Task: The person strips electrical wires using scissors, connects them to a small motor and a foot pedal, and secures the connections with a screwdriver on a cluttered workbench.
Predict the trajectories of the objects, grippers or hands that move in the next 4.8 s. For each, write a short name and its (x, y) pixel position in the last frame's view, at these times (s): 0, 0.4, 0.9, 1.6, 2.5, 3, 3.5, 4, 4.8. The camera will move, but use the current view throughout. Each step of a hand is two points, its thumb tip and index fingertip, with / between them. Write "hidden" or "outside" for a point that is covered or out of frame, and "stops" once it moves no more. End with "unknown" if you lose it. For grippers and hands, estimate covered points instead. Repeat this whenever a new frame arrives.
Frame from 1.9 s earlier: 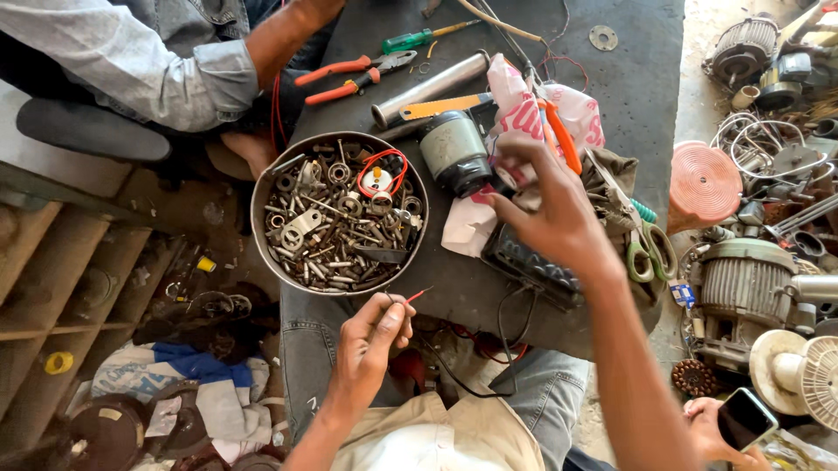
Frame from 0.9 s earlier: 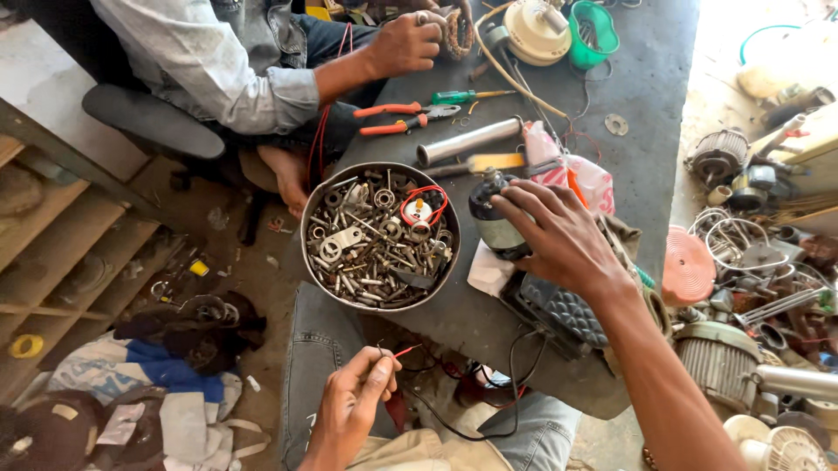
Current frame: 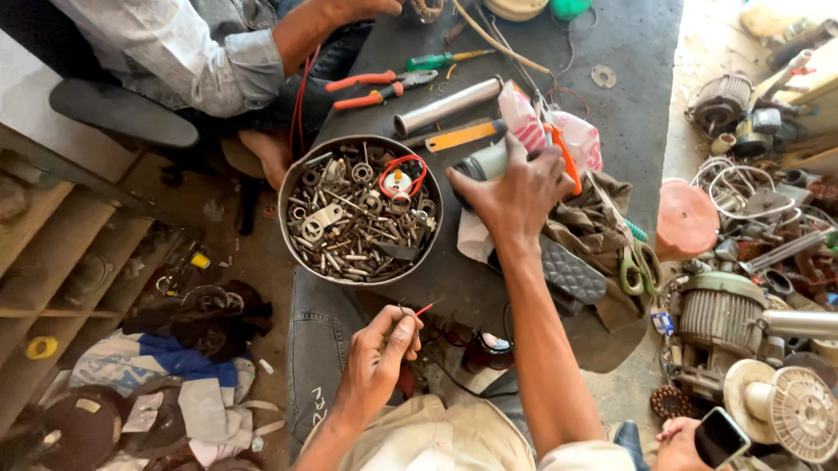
small grey and black motor: (487, 165) (475, 164) (477, 170) (492, 158) (491, 155) (493, 151) stops
black cable with red wire end: (458, 385) (463, 393) (458, 401) (426, 372) (426, 363) (425, 356) (426, 350) stops
left hand: (408, 321)/(417, 331) (402, 325)/(411, 334) (427, 298)/(434, 305) (479, 169)/(475, 166) (483, 181)/(475, 177) (482, 182)/(473, 178) (486, 181)/(477, 171) (485, 181)/(475, 172) (486, 184)/(484, 170)
right hand: (452, 176)/(509, 136) (519, 173)/(512, 146) (535, 153)/(539, 139) (520, 186)/(543, 143) (501, 181)/(512, 158) (500, 179)/(503, 163) (497, 185)/(502, 175) (493, 184)/(502, 170) (495, 187)/(499, 179)

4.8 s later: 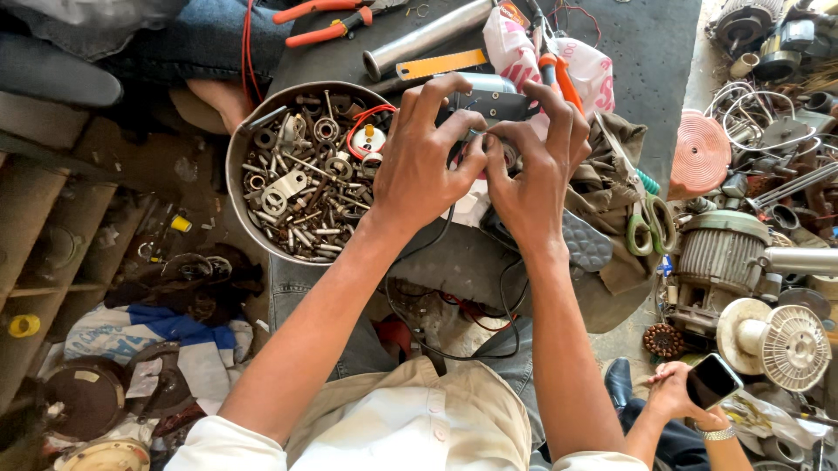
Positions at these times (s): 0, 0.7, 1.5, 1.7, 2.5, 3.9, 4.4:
right hand: (490, 146)/(494, 136) (491, 152)/(502, 141) (483, 152)/(488, 144) (500, 154)/(503, 138) (485, 144)/(489, 143) (502, 150)/(511, 135) (486, 142)/(489, 142)

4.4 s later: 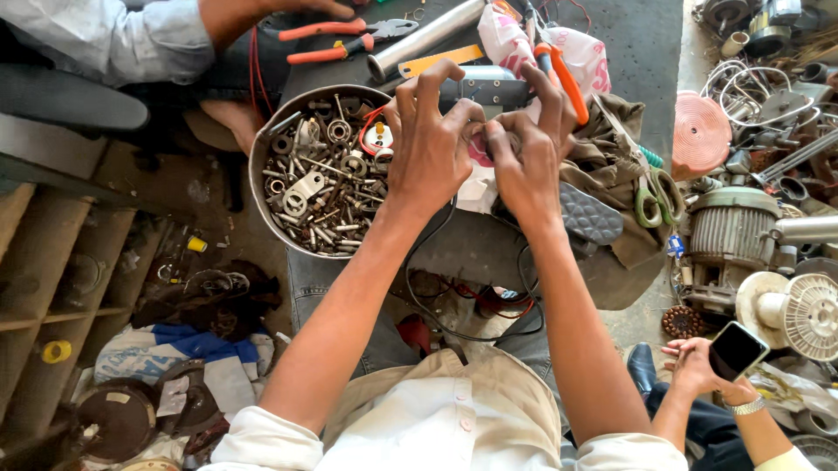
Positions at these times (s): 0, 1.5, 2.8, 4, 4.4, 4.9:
black cable with red wire end: (424, 311) (425, 312) (427, 312) (425, 311) (424, 316) (415, 278)
left hand: (470, 129)/(474, 120) (470, 131)/(474, 124) (471, 133)/(475, 125) (471, 132)/(472, 120) (468, 128)/(475, 118) (482, 116)/(485, 101)
right hand: (489, 128)/(491, 128) (498, 146)/(503, 131) (491, 142)/(497, 132) (510, 122)/(497, 127) (497, 126)/(498, 118) (502, 110)/(505, 109)

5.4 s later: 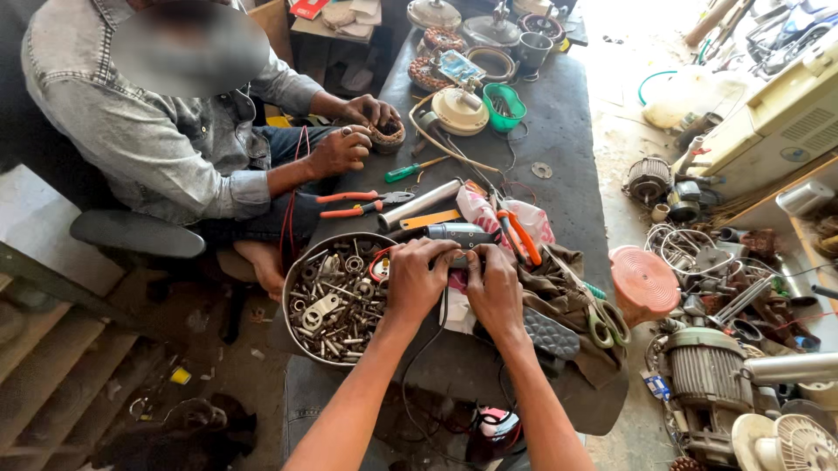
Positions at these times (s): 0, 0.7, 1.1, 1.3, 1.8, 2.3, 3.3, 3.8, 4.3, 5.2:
small grey and black motor: (458, 238) (459, 257) (456, 247) (456, 247) (450, 246) (450, 244) (448, 241) (457, 240) (456, 242) (452, 246)
right hand: (472, 253)/(477, 252) (463, 246)/(458, 241) (466, 247)/(470, 233) (464, 253)/(470, 236) (461, 249)/(459, 238) (461, 254)/(459, 242) (459, 253)/(463, 246) (463, 250)/(465, 256) (473, 257)/(457, 247) (466, 256)/(453, 245)

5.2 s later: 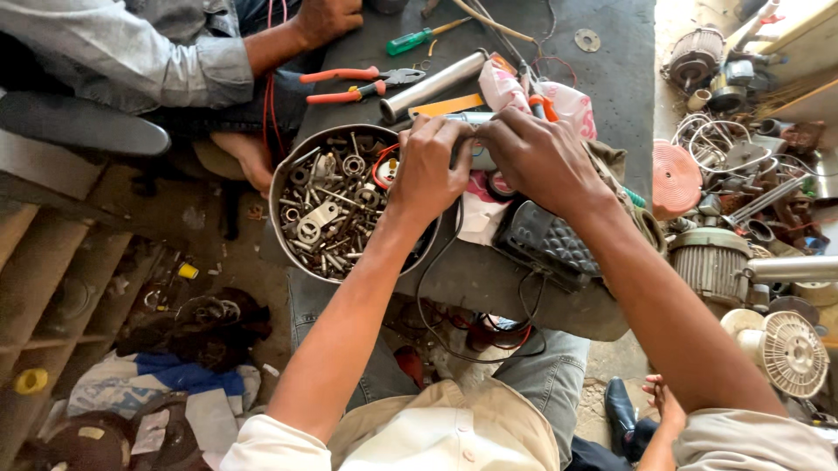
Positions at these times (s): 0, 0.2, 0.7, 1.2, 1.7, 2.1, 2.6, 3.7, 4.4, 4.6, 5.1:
left hand: (471, 144)/(470, 132) (472, 149)/(472, 138) (472, 148)/(470, 134) (472, 143)/(470, 132) (474, 148)/(473, 135) (473, 145)/(472, 133) (475, 145)/(476, 133) (474, 142)/(473, 131) (471, 142)/(470, 130) (471, 131)/(466, 116) (461, 196)/(451, 193)
right hand: (494, 148)/(479, 133) (491, 139)/(496, 141) (496, 145)/(488, 132) (486, 126)/(492, 127) (487, 147)/(492, 145) (501, 125)/(488, 115) (487, 131)/(496, 139) (493, 126)/(488, 112) (530, 100)/(527, 115) (465, 213)/(481, 189) (448, 233)/(459, 199)

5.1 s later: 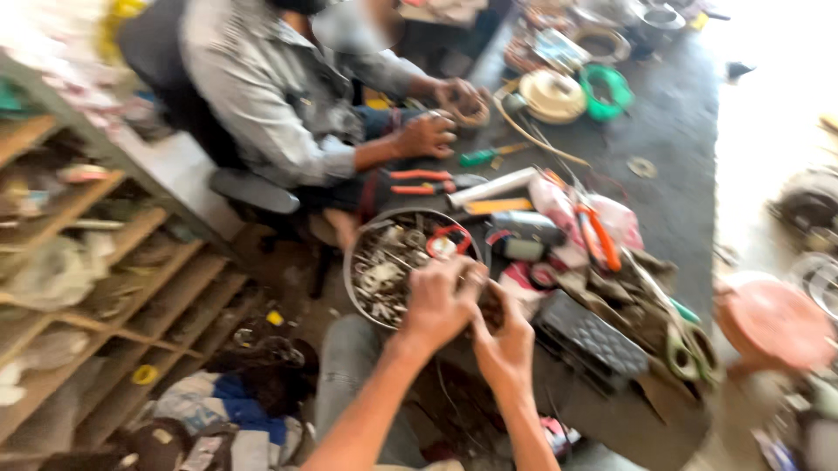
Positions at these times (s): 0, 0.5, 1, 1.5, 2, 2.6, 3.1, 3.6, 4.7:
black cable with red wire end: (445, 392) (453, 397) (441, 401) (447, 406) (453, 402) (464, 409) (488, 441) (489, 422) (500, 413)
left hand: (479, 272)/(475, 271) (499, 280)/(492, 272) (488, 278)/(483, 270) (488, 277)/(482, 270) (491, 280)/(486, 276) (488, 274)/(486, 274) (477, 272)/(481, 276) (473, 267)/(478, 272) (487, 274)/(487, 268)
right hand: (472, 306)/(486, 279) (496, 329)/(502, 313) (523, 250)/(523, 231) (528, 269)/(514, 253) (572, 387)/(582, 363) (549, 436)/(572, 423) (626, 376)/(621, 372) (603, 352)/(602, 335) (630, 407)/(643, 387)

